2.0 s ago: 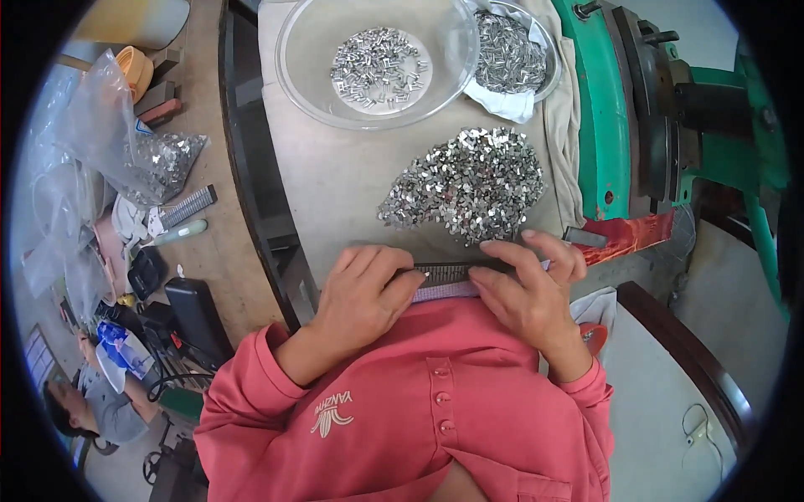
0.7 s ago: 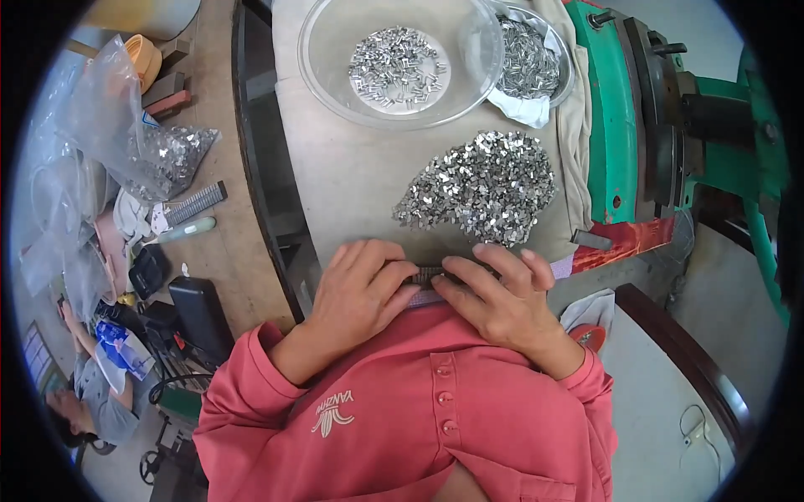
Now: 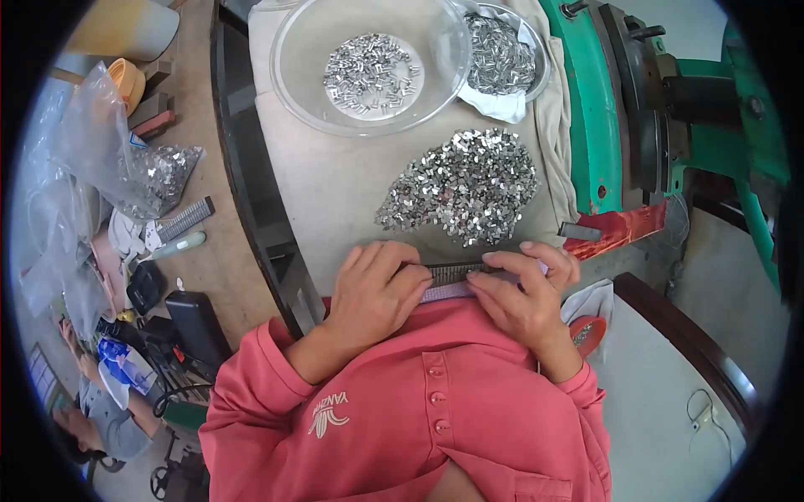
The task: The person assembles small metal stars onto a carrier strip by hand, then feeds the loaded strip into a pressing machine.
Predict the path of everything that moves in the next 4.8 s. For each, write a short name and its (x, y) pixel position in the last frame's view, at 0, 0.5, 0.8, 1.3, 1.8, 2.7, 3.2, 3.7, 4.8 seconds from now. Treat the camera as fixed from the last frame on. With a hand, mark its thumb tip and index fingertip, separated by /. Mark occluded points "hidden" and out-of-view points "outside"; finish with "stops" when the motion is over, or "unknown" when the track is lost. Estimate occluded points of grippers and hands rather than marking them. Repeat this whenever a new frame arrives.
dark slotted metal carrier strip: (447, 272) (441, 275) (433, 275) (446, 273) (468, 271) (431, 274) (436, 275) (443, 263) (440, 262)
left hand: (423, 285)/(420, 274) (405, 292)/(400, 271) (391, 292)/(386, 270) (410, 297)/(409, 276) (446, 292)/(459, 272) (386, 295)/(386, 271) (388, 290)/(391, 273) (399, 281)/(398, 258) (397, 278)/(397, 258)
right hand: (478, 286)/(476, 280) (496, 286)/(497, 277) (477, 286)/(477, 278) (493, 281)/(497, 273) (498, 282)/(493, 274) (479, 280)/(475, 279) (486, 283)/(488, 268) (490, 274)/(495, 262) (478, 271)/(489, 255)

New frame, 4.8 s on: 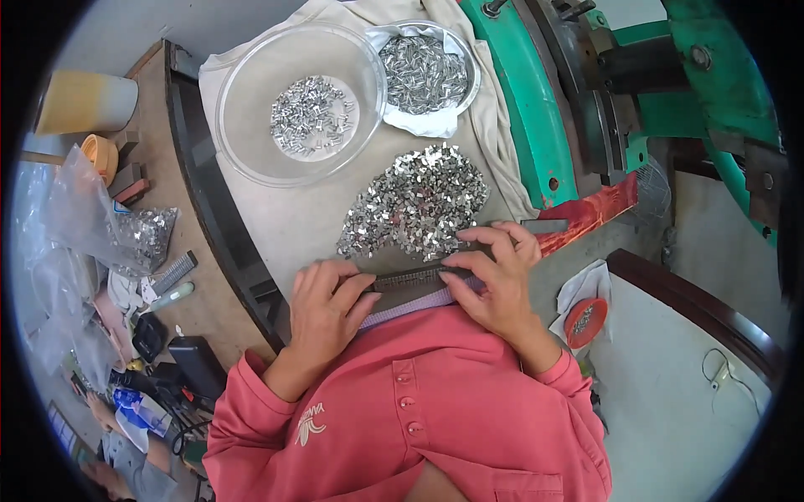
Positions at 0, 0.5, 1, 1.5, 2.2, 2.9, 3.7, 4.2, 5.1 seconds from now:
dark slotted metal carrier strip: (410, 277) (403, 285) (412, 279) (428, 280) (407, 284) (407, 284) (407, 284) (407, 284) (401, 283)
left hand: (371, 299)/(366, 280) (368, 303)/(364, 283) (378, 295)/(373, 273) (427, 289)/(427, 263) (360, 114)/(360, 90) (431, 56)/(426, 42) (437, 45)/(432, 40) (401, 173)/(403, 155) (370, 306)/(358, 283)
right hand: (447, 280)/(453, 264) (440, 290)/(442, 271) (447, 101)/(445, 94) (419, 102)/(413, 94) (415, 80)/(417, 78) (450, 50)/(437, 54) (456, 33)/(445, 45) (439, 106)/(437, 105) (389, 273)/(391, 266)

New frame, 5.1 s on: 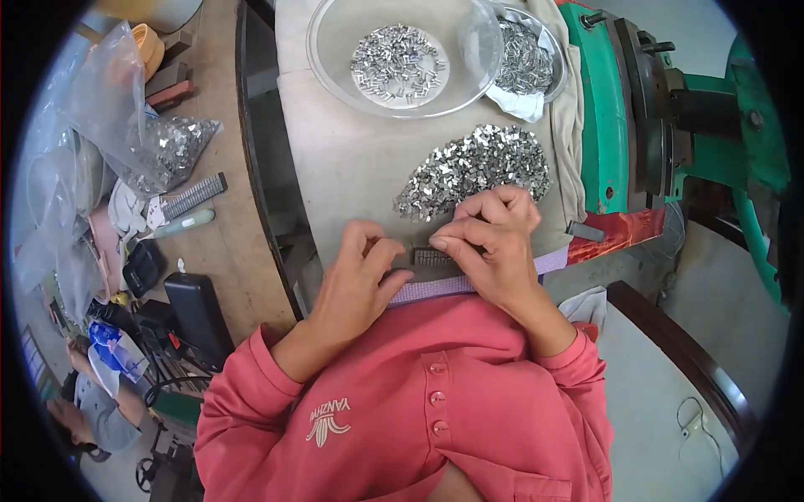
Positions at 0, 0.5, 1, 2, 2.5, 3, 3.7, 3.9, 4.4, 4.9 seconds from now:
dark slotted metal carrier strip: (443, 259) (431, 258) (424, 257) (436, 256) (432, 257) (441, 257) (436, 256) (441, 256) stops
right hand: (438, 244)/(441, 238) (430, 253)/(433, 245) (427, 252)/(433, 242) (435, 255)/(443, 243) (433, 256)/(441, 242) (448, 256)/(457, 244) (450, 257)/(457, 244) (451, 258)/(458, 246) (463, 256)/(469, 246) (466, 255)/(473, 246)

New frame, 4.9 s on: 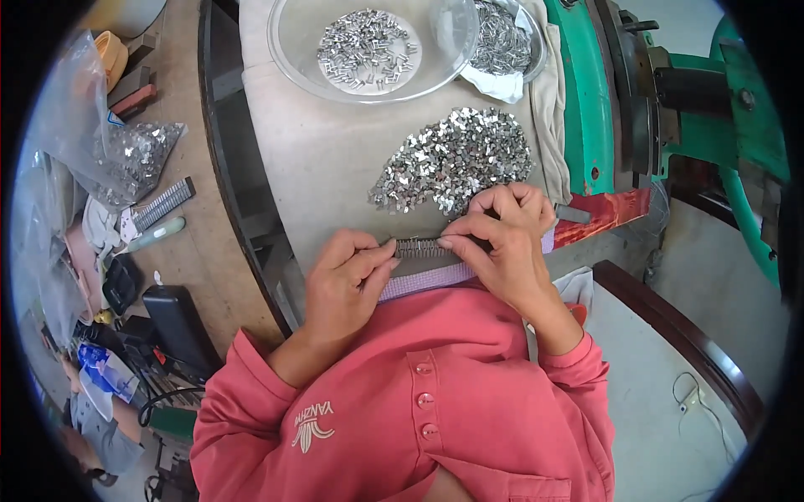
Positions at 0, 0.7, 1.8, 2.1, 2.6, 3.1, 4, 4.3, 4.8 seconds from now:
right hand: (448, 245)/(454, 236) (453, 245)/(456, 234) (421, 250)/(427, 237) (423, 243)/(429, 233) (464, 243)/(468, 235) (459, 246)/(466, 235) (463, 244)/(467, 233) (469, 243)/(471, 233) (437, 243)/(441, 234)

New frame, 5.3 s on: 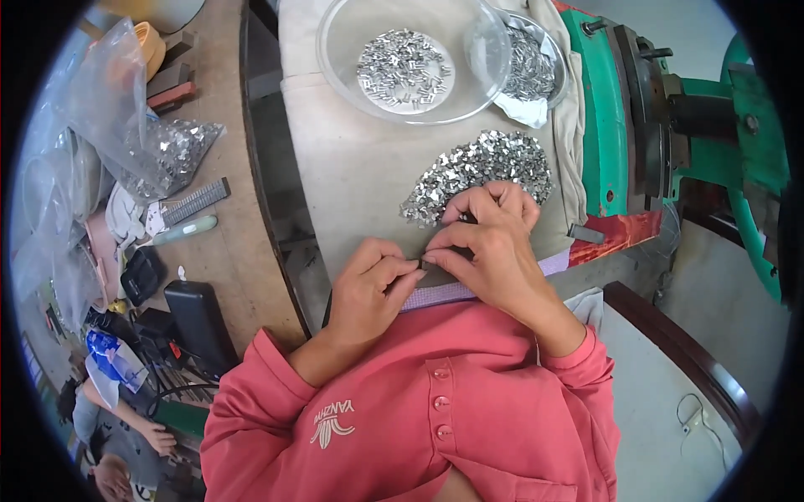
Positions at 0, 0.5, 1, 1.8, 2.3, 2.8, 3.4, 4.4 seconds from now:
dark slotted metal carrier strip: (433, 262) (454, 264) stops
left hand: (414, 276)/(409, 266) (405, 276)/(402, 267) (407, 278)/(401, 268) (404, 277)/(403, 266) (405, 277)/(404, 266) (411, 277)/(405, 268) (401, 284)/(396, 273) (396, 265)/(391, 255)
right hand: (436, 258)/(441, 247) (497, 259)/(501, 252) (489, 260)/(494, 250) (489, 262)/(496, 252) (492, 274)/(497, 266) (495, 272)/(494, 266) (501, 277)/(498, 266) (472, 237)/(477, 230)

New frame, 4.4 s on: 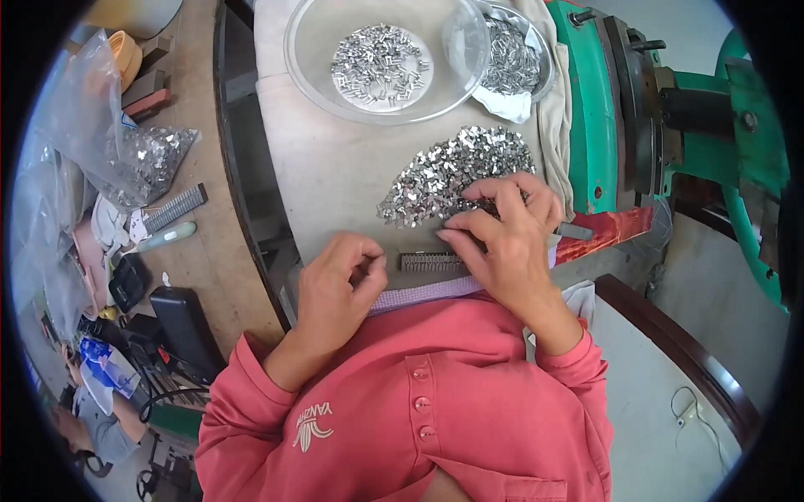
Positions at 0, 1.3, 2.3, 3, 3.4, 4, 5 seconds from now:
left hand: (378, 265)/(372, 255) (377, 259)/(378, 246) (377, 260)/(376, 248) (426, 266)/(437, 226) (428, 266)/(439, 209) (364, 271)/(377, 240) (377, 280)/(385, 255)
right hand: (455, 235)/(460, 228) (479, 272)/(483, 268) (476, 275)/(476, 269) (458, 270)/(461, 254) (467, 257)/(469, 246) stops

